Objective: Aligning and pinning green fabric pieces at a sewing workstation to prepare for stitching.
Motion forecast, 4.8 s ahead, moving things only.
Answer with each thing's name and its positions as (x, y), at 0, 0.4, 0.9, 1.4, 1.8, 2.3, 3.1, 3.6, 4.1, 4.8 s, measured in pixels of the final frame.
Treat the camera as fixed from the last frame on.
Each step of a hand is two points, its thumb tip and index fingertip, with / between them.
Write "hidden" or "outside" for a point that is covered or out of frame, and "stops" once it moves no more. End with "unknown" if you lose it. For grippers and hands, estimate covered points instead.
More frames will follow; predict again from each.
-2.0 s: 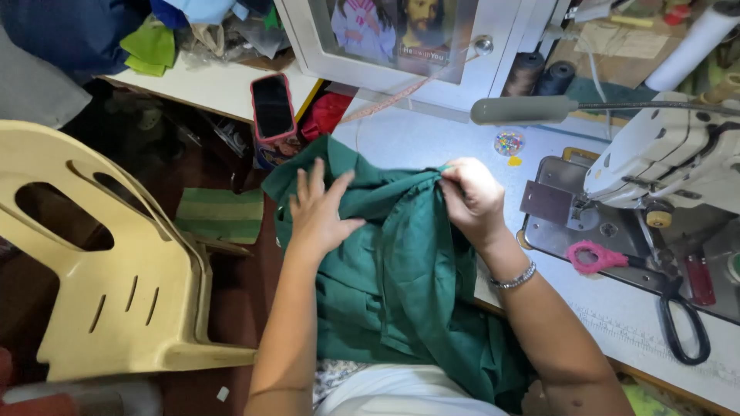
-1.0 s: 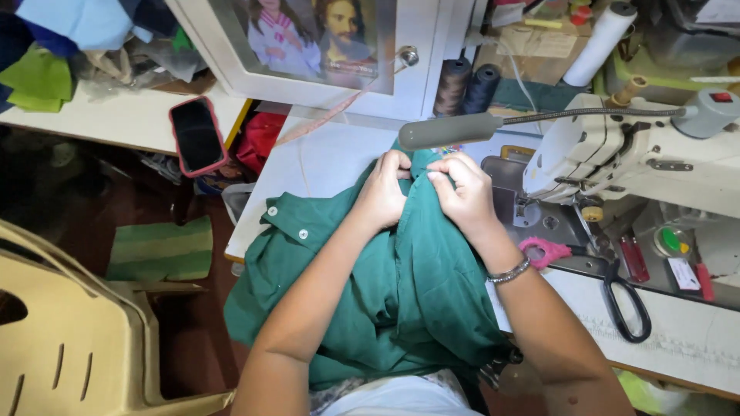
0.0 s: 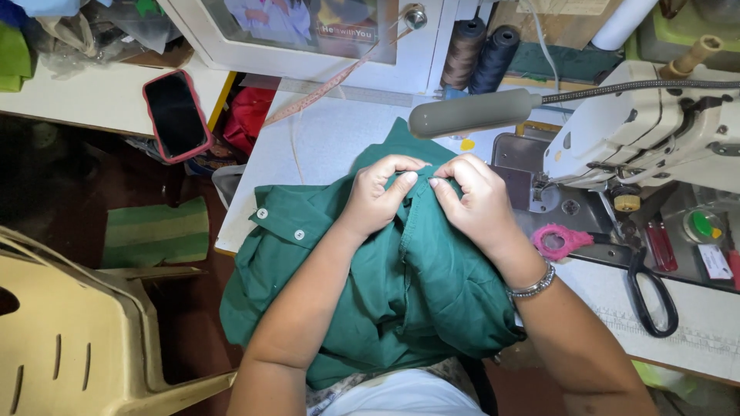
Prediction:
green button-up shirt: (379, 268) (379, 265) (377, 265) (375, 266) (375, 266) (375, 267) (374, 267) (373, 267) (374, 267) (363, 265)
left hand: (416, 172)/(422, 169) (413, 181)/(422, 185) (420, 192)/(416, 190) (413, 195)/(411, 198) (413, 199)/(410, 205) (412, 193)/(425, 192) (418, 191)/(414, 196) (414, 190)/(419, 181) (401, 184)/(415, 185) (379, 167)/(378, 160)
right hand: (435, 176)/(436, 178) (436, 178)/(437, 180) (434, 179)/(436, 179) (436, 189)/(438, 175) (433, 192)/(430, 186) (429, 186)/(429, 181) (435, 183)/(433, 179) (432, 185)/(429, 177) (447, 179)/(449, 157) (483, 347)/(491, 323)

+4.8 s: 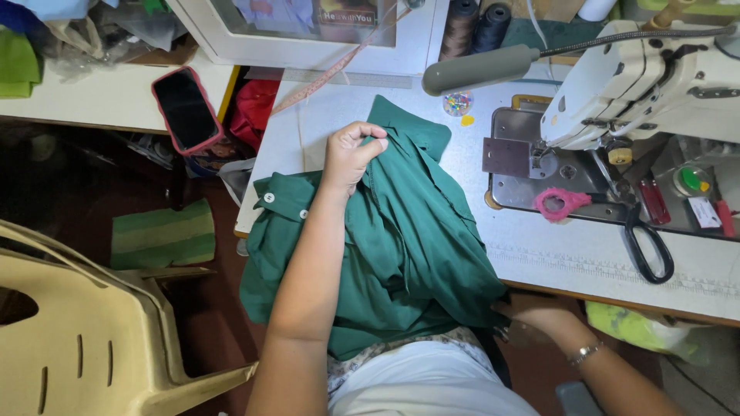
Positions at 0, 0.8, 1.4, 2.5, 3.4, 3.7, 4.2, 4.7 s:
green button-up shirt: (376, 237) (371, 240) (362, 248) (372, 233) (373, 230) stops
left hand: (385, 142)/(384, 135) (390, 148)/(391, 135) (378, 146)/(389, 114) (385, 153)/(393, 135) (389, 154)/(391, 144) (396, 157)/(395, 149) (400, 160)/(402, 159) (409, 158)/(402, 158)
right hand: (493, 312)/(499, 289) (353, 362)/(348, 358) (408, 203)/(399, 192) (433, 157)/(425, 144) (434, 150)/(442, 159) (431, 160)/(431, 142) (426, 150)/(424, 150) (421, 154)/(424, 151)

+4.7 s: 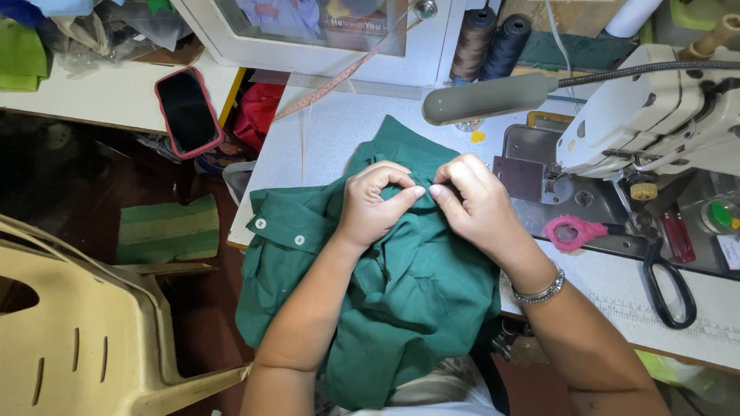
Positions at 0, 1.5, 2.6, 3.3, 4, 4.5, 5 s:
left hand: (419, 187)/(411, 187) (420, 184)/(419, 186) (437, 194)/(430, 194) (396, 188)/(414, 187) (408, 187)/(414, 187) (413, 201)/(412, 215) (405, 186)/(414, 182)
right hand: (432, 184)/(435, 180) (447, 194)/(446, 178) (441, 187)/(437, 188) (449, 181)/(447, 183) (457, 176)/(453, 179) stops

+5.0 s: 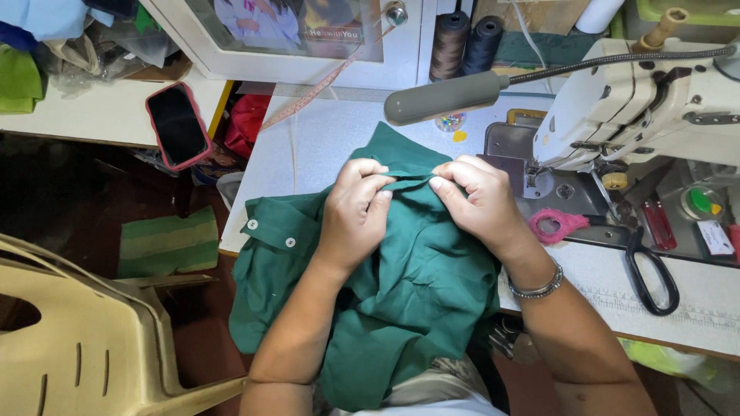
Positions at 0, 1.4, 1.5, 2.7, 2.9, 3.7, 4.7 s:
left hand: (384, 184)/(393, 179) (382, 182)/(393, 152) (383, 182)/(397, 176) (407, 186)/(412, 183) (404, 186)/(407, 182) (402, 186)/(403, 178) (406, 196)/(410, 187)
right hand: (436, 174)/(429, 180) (433, 176)/(427, 178) (432, 177)/(426, 179) (419, 188)/(415, 177) (425, 191)/(421, 184) (430, 191)/(428, 190) (442, 92)/(442, 89)

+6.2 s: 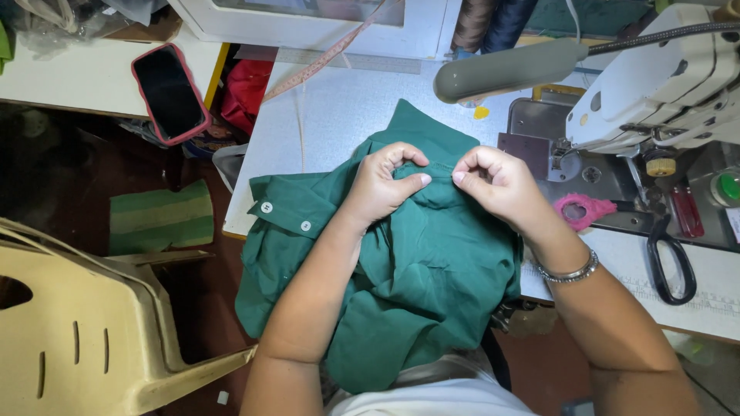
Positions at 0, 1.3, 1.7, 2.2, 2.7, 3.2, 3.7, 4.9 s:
small sewing pin: (452, 174) (451, 171) (452, 170) (449, 172) (445, 176) (438, 182) (435, 180) (438, 173)
right hand: (452, 175)/(454, 172) (457, 167)/(459, 173) (458, 166)/(459, 173) (457, 169)/(458, 176) (448, 173)/(453, 180) (445, 181)/(451, 189) (443, 179)/(451, 187) (451, 170)/(445, 172)

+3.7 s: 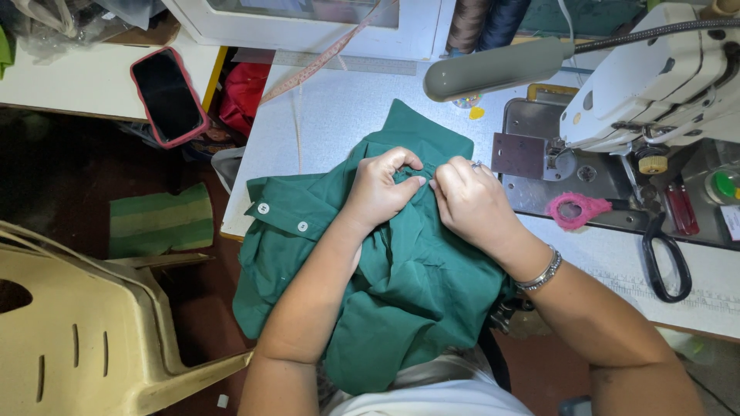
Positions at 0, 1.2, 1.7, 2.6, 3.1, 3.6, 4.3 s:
left hand: (419, 178)/(420, 166) (419, 176)/(426, 167) (424, 182)/(426, 168) (417, 171)/(421, 155) (416, 171)/(426, 153) (421, 175)/(433, 154) (418, 176)/(441, 152)
right hand: (438, 179)/(446, 187) (446, 170)/(440, 172) (441, 171)/(436, 175) (448, 174)/(445, 180) stops

